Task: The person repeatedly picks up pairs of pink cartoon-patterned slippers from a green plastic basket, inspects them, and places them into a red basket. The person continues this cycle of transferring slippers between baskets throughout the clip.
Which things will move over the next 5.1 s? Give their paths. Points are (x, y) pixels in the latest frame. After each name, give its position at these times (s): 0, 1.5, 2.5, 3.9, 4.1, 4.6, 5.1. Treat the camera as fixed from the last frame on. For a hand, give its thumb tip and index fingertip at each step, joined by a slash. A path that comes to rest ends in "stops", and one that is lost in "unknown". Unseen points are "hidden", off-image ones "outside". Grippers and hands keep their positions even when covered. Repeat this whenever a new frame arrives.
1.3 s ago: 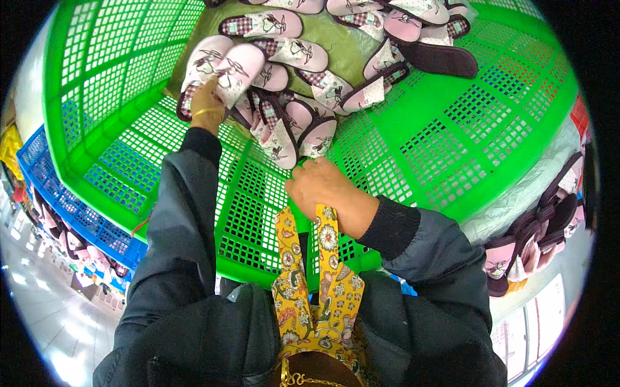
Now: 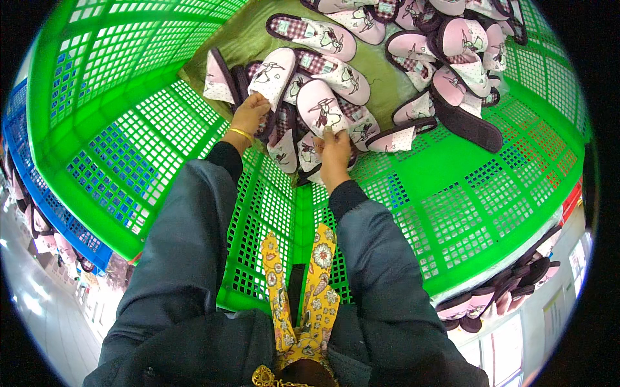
pink cartoon slipper: (322, 110) (352, 120) (373, 111) stops
pink cartoon slipper: (399, 138) (399, 138) (390, 137) (317, 92) (307, 101) (312, 107) (337, 101)
left hand: (269, 103)/(270, 102) (263, 108)/(261, 110) (286, 194)/(305, 164) (306, 206)/(319, 185) (304, 207)/(315, 185) (310, 205)/(320, 186) (296, 201)/(316, 172)
right hand: (327, 128)/(327, 130) (344, 138)/(352, 132) (388, 131)/(395, 113) (331, 105)/(327, 102) (326, 114)/(323, 113) (325, 120)/(328, 121) (355, 115)/(359, 108)

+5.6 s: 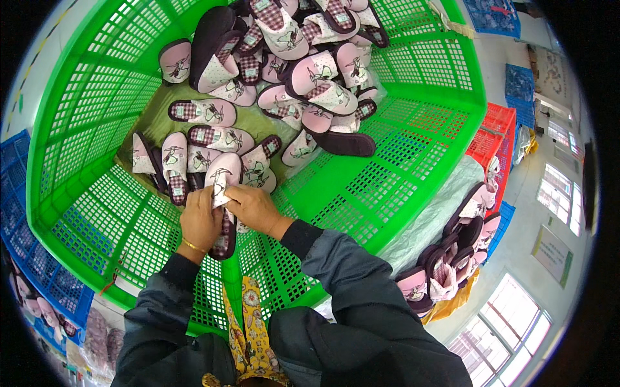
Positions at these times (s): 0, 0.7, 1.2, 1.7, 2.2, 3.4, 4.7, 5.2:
pink cartoon slipper: (258, 158) (258, 158) (258, 158) (258, 158) (256, 164) (260, 165) (352, 368) outside
pink cartoon slipper: (223, 193) (201, 191) (198, 168) (203, 168) (191, 172) (163, 154) hidden (218, 356)
pink cartoon slipper: (330, 97) (302, 117) (223, 169) (226, 167) (208, 192) (173, 201) (176, 342) (243, 376)
pink cartoon slipper: (354, 63) (354, 63) (354, 63) (354, 63) (354, 63) (256, 133) (414, 340) (414, 376)
left hand: (217, 209)/(212, 187) (195, 197)/(189, 185) (205, 184)/(196, 174) (223, 186)/(217, 185) (192, 195)/(192, 185) (151, 209)/(153, 194) (166, 330)/(149, 315) (210, 373)/(209, 357)
right hand: (226, 203)/(228, 197) (309, 129)/(309, 127) (234, 192)/(233, 188) (234, 201)/(230, 192) (256, 161)/(272, 144) (261, 143)/(266, 136) (356, 339)/(367, 313) (389, 372)/(391, 361)

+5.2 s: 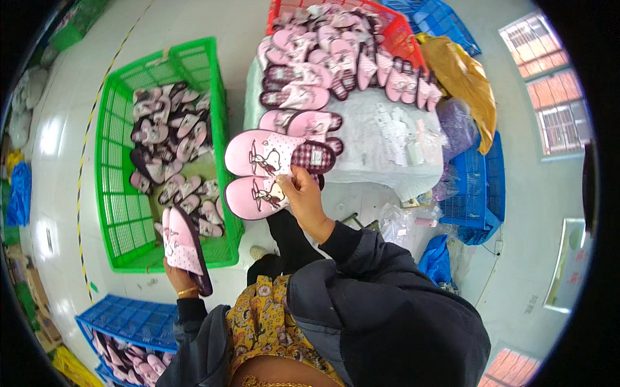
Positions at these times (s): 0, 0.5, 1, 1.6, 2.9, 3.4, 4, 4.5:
pink cartoon slipper: (263, 196) (357, 100) (332, 84) (336, 84) (336, 84) (336, 84) hidden hidden
pink cartoon slipper: (169, 237) (196, 212) (286, 128) (375, 48) (371, 68) (371, 68) hidden hidden
pink cartoon slipper: (187, 248) (220, 221) (318, 140) (399, 63) (386, 75) (390, 83) hidden hidden
pink cartoon slipper: (278, 155) (378, 92) (351, 76) hidden (356, 82) (356, 82) hidden hidden
left hand: (172, 254)/(172, 246) (202, 232)/(200, 225) (295, 152)/(286, 141) (381, 63)/(378, 58) (347, 161)/(345, 159) (291, 198)/(289, 195) (200, 252)/(198, 253) (197, 263)/(193, 263)
right hand: (281, 179)/(282, 171) (374, 104)/(370, 101) (347, 92)/(339, 93) (395, 127)/(387, 127) (378, 83)/(385, 82) (385, 100)/(393, 100) (232, 164)/(231, 160) (207, 188)/(209, 185)

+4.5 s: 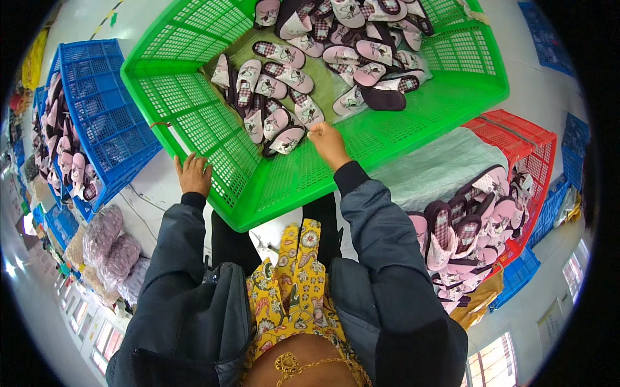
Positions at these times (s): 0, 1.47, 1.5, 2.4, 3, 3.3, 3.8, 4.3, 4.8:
pink cartoon slipper: (286, 140) (290, 122) (288, 120) (253, 89) (266, 71) (289, 75) (310, 80) (311, 72) (314, 62)
left hand: (208, 166)/(205, 161) (186, 202)/(187, 206) (186, 202)/(186, 207) (233, 91)/(232, 84) (227, 84)/(230, 76) (268, 84)/(271, 75) (286, 81)/(285, 76) (267, 128)/(270, 120) (258, 139)/(262, 127)
right hand: (309, 134)/(313, 131) (291, 139)/(290, 142) (292, 137)/(290, 140) (262, 106)/(264, 112) (288, 95)/(281, 98) (304, 105)/(301, 108) (323, 109)/(321, 111) (325, 98)/(328, 100) (323, 97)/(322, 96)

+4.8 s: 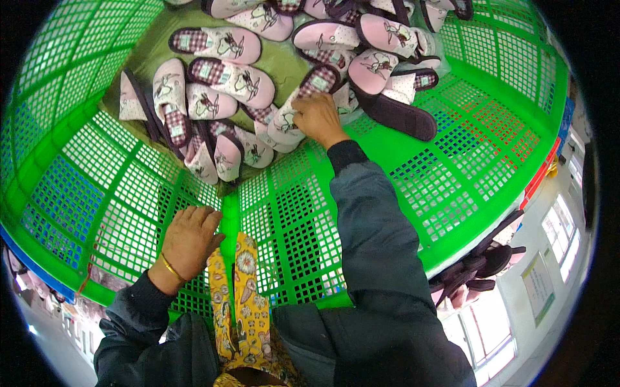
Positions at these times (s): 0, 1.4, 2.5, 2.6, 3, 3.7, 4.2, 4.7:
pink cartoon slipper: (302, 102) (260, 122) (260, 122) (260, 122) (286, 83) (458, 143) (441, 114) (411, 147)
pink slipper with dark sole: (398, 115) (369, 137) (301, 74) (281, 92) (281, 104) (411, 83) (384, 118) (392, 120)
pink slipper with dark sole: (228, 155) (228, 155) (228, 155) (228, 155) (228, 155) (226, 159) (233, 187) (239, 186)
left hand: (219, 237)/(219, 216) (218, 232)/(218, 207) (219, 233)/(219, 208) (219, 234)/(219, 209) (220, 233)/(220, 207) (234, 177)/(229, 161) (236, 161)/(227, 162) (250, 155)/(240, 133)
right hand: (300, 114)/(298, 110) (379, 130)/(381, 124) (317, 98)/(319, 93) (302, 105)/(301, 96) (308, 106)/(301, 98) (428, 130)/(428, 108) (432, 141)/(424, 117) (447, 132)/(453, 101)

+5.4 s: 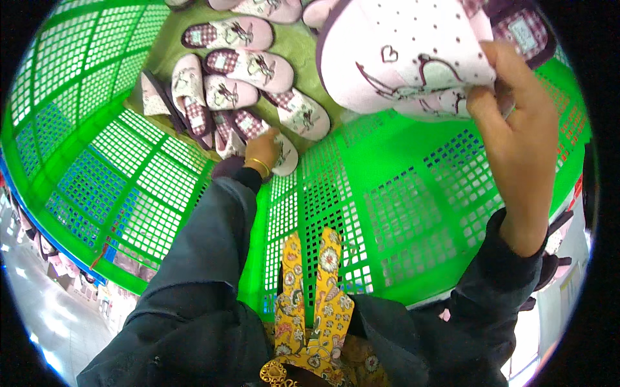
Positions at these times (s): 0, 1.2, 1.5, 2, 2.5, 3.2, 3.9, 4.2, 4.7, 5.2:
pink cartoon slipper: (460, 97) hidden hidden hidden (515, 90) (467, 85) (466, 80) (461, 82) (574, 173) hidden
pink slipper with dark sole: (412, 53) (490, 7) (492, 2) (523, 17) (458, 36) (426, 48) (408, 35) (399, 35) (397, 1) hidden
pink cartoon slipper: (270, 144) (279, 133) (279, 133) (279, 133) (279, 133) (279, 133) (294, 108) (305, 106) (303, 115) (181, 356)
pink cartoon slipper: (274, 9) (274, 9) (274, 9) (280, 6) (206, 2) (264, 171) (276, 151) (305, 143) (314, 136) (224, 272)
left hand: (277, 145)/(276, 131) (457, 236)/(471, 216) unknown
right hand: (477, 83)/(469, 52) (522, 75)/(522, 51) (517, 78)/(520, 56) (539, 82)/(539, 58) (525, 63)/(526, 44) (515, 66)/(515, 50) (513, 63)/(511, 51) (513, 69)/(510, 60) (483, 36)/(488, 12) outside

